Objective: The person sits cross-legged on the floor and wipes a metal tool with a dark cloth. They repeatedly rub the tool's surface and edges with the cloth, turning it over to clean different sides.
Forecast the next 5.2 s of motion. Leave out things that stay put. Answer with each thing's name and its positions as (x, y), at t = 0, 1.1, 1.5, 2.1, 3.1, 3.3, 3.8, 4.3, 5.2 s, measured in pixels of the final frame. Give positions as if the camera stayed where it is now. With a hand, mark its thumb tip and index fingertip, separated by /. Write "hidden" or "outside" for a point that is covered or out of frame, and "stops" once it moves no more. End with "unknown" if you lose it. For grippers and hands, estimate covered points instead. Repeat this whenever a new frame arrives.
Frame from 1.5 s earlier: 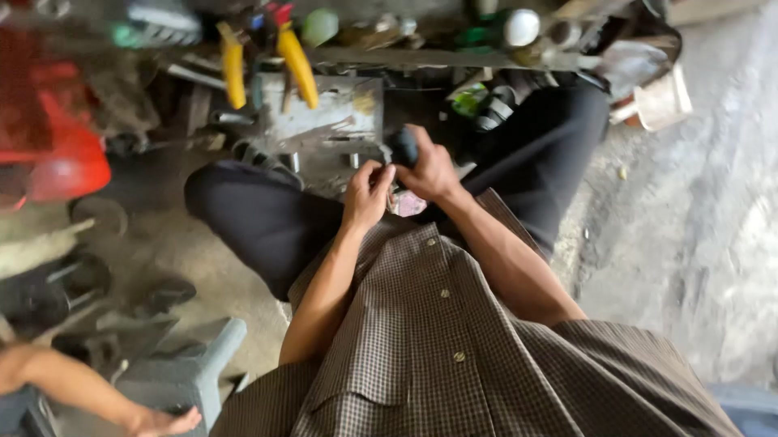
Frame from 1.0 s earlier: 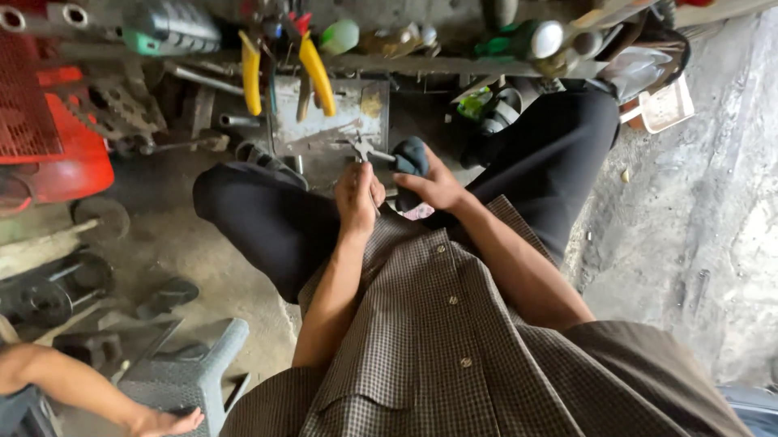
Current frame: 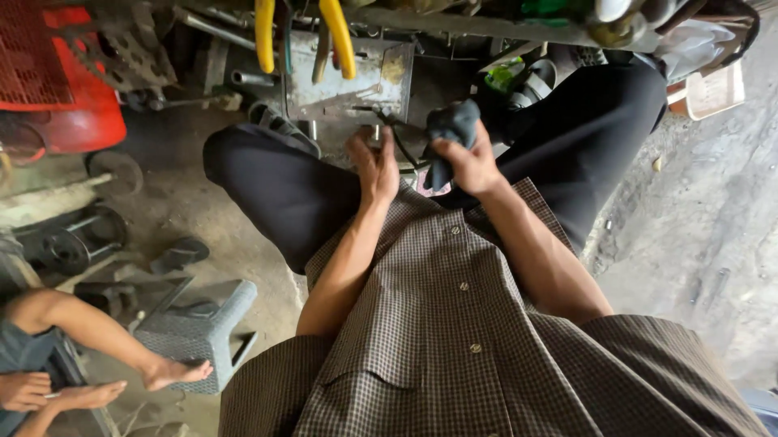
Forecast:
dark blue-grey cloth: (450, 134) (434, 106) (432, 122) (435, 170) (420, 173) (438, 150) (432, 92) (436, 100) (448, 100)
dark-handled metal pliers: (389, 126) (409, 132) (412, 128) (414, 157) (367, 132) (339, 101) (404, 121) (404, 140) (416, 124)
left hand: (386, 132)/(370, 129) (410, 143)/(417, 158) (410, 145)/(415, 155) (398, 129)/(402, 139) (356, 113)/(375, 120) (337, 114)/(347, 125) (391, 128)/(398, 153) (401, 139)/(403, 144) (409, 140)/(407, 148)
right hand: (440, 143)/(447, 118) (424, 131)/(448, 71) (420, 140)/(432, 124) (439, 142)/(415, 157) (406, 190)/(415, 172) (422, 160)/(434, 138) (414, 111)/(439, 61) (420, 116)/(449, 74) (463, 74)/(461, 69)

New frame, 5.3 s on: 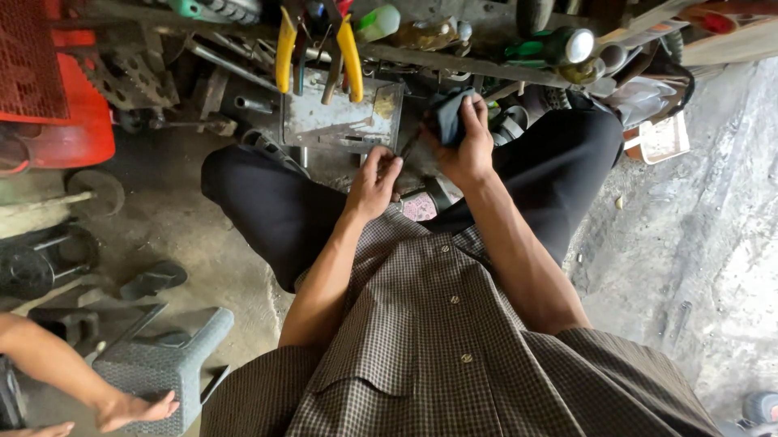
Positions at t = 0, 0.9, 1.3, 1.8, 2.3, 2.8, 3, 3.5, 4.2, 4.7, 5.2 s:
dark blue-grey cloth: (450, 119) (426, 141) (447, 136) (447, 125) (448, 114) (445, 108) (446, 104) (442, 110) (450, 97) (448, 100) (435, 101)
dark-handled metal pliers: (407, 148) (406, 168) (428, 180) (427, 168) (427, 169) (430, 160) (432, 153) (408, 171) (409, 139) (413, 147) (392, 149)
left hand: (398, 161)/(395, 163) (406, 161)/(418, 172) (417, 164)/(425, 186) (424, 156)/(431, 183) (426, 152)/(428, 174) (434, 158)/(439, 183) (420, 150)/(438, 178) (417, 182)/(400, 161) (405, 145)/(418, 156) (411, 159)/(415, 166) (406, 165)/(384, 146)
right hand: (469, 101)/(463, 94) (421, 125)/(415, 142) (455, 109)/(432, 127) (451, 104)/(439, 118) (461, 93)/(441, 105) (442, 97)/(429, 103) (448, 95)/(431, 98) (435, 96)/(433, 97) (457, 72)/(445, 77) (459, 78)/(447, 75) (431, 105)/(439, 83)

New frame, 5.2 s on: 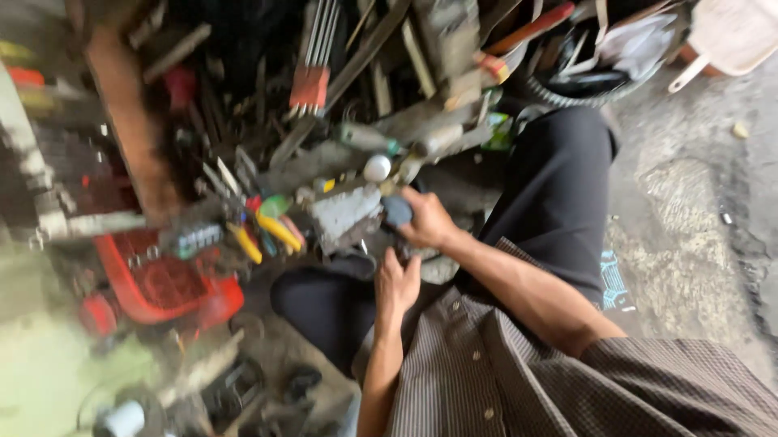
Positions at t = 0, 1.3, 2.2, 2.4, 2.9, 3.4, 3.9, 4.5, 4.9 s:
dark blue-grey cloth: (396, 212) (410, 215) (420, 205) (422, 206) (440, 209) (449, 209) (434, 203) (435, 203) (453, 211)
dark-handled metal pliers: (400, 249) (413, 253) (425, 256) (433, 253) (444, 262) (453, 236) (433, 252) (429, 256) (398, 241)
left hand: (416, 256)/(394, 248) (412, 251)/(432, 249) (441, 257)/(439, 265) (441, 253)/(433, 257) (435, 257)/(457, 267) (453, 249)/(446, 245) (438, 256)/(432, 252) (435, 260)/(431, 254) (410, 255)/(410, 253)
right hand: (394, 218)/(392, 199) (399, 211)/(404, 210) (405, 205)/(409, 213) (410, 206)/(414, 203) (430, 193)/(425, 217) (453, 178)/(435, 196) (414, 206)/(427, 205) (418, 206)/(425, 201) (458, 188)/(433, 199)

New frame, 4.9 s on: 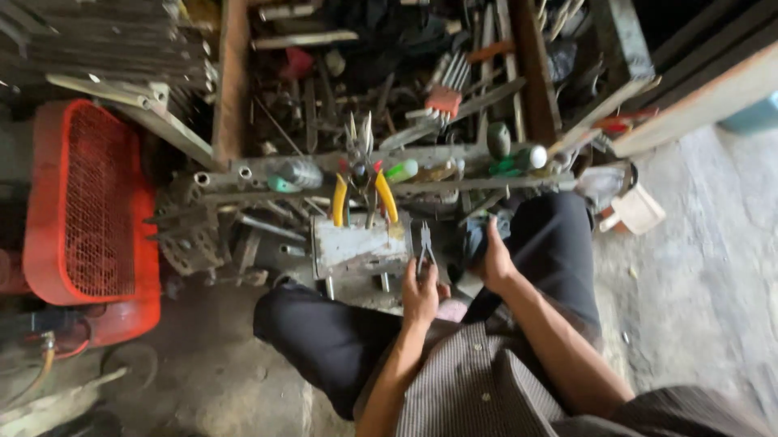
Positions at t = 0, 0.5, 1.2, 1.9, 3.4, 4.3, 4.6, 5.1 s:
dark blue-grey cloth: (479, 239) (468, 232) (455, 223) (478, 232) (453, 249) (453, 233) (450, 234) (434, 225)
dark-handled metal pliers: (425, 250) (426, 254) (445, 266) (459, 260) (437, 273) (447, 274) (451, 271) (445, 277)
left hand: (434, 266)/(431, 266) (437, 269)/(426, 288) (444, 270)/(457, 273) (439, 266)/(457, 278) (433, 267)/(453, 297) (448, 277)/(449, 294) (444, 266)/(445, 295) (440, 259)/(439, 264)
right hand: (494, 218)/(459, 227) (487, 206)/(445, 214) (443, 223)/(450, 213) (497, 210)/(471, 214) (473, 216)/(428, 224) (444, 218)/(441, 230) (449, 204)/(434, 218) (419, 224)/(421, 218)

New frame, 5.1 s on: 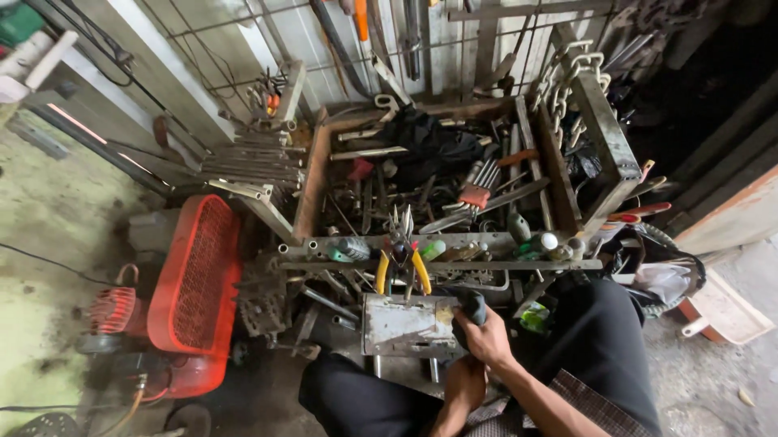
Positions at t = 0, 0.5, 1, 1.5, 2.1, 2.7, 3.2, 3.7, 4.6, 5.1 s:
dark blue-grey cloth: (472, 314) (474, 323) (478, 299) (491, 319) (508, 296) (493, 324) (492, 305) (484, 323) (488, 334) (462, 329)
dark-handled metal pliers: (482, 368) (476, 374) (469, 351) (486, 367) (488, 358) (495, 360) (485, 359) (487, 359) (457, 347) (447, 356)
left hand: (482, 354)/(482, 360) (473, 368)/(473, 398) (484, 353)/(480, 354) (481, 371)/(487, 381) (485, 369)/(492, 364) (492, 357)/(500, 378) (486, 355)/(491, 379) (476, 353)/(488, 378) (456, 356)/(463, 370) (453, 354)/(459, 382)
right hand: (457, 312)/(460, 308) (468, 303)/(456, 310) (465, 297)/(466, 297) (489, 295)/(482, 313) (494, 293)/(492, 304) (502, 290)/(488, 311) (481, 299)/(477, 314) (487, 291)/(470, 306) (497, 312)/(478, 317) (451, 343)/(448, 346)

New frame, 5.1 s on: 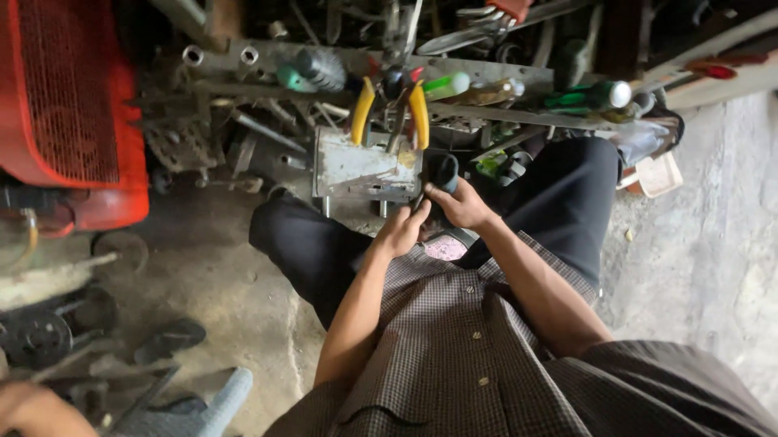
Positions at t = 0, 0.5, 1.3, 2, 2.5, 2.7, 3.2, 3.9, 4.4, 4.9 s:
dark blue-grey cloth: (441, 174) (448, 187) (428, 176) (473, 207) (452, 181) (446, 176) (442, 180) (477, 216) (471, 217) (432, 211)
dark-handled metal pliers: (419, 202) (426, 207) (422, 199) (435, 202) (428, 193) (430, 198) (432, 195) (436, 214) (426, 183) (408, 181)
left hand: (428, 202)/(428, 228) (419, 196)/(424, 214) (429, 198)/(433, 213) (428, 199)/(430, 213) (425, 199)/(428, 213) (425, 201)/(431, 219) (429, 200)/(432, 215) (427, 202)/(432, 221) (410, 195)/(417, 217) (415, 192)/(422, 190)
right hand: (427, 188)/(421, 190) (443, 178)/(444, 163) (430, 190)/(434, 162) (466, 174)/(451, 191) (450, 188)/(452, 192) (440, 186)/(451, 185) (439, 188)/(449, 182) (478, 178)/(460, 202) (471, 186)/(455, 209) (425, 215)/(432, 209)

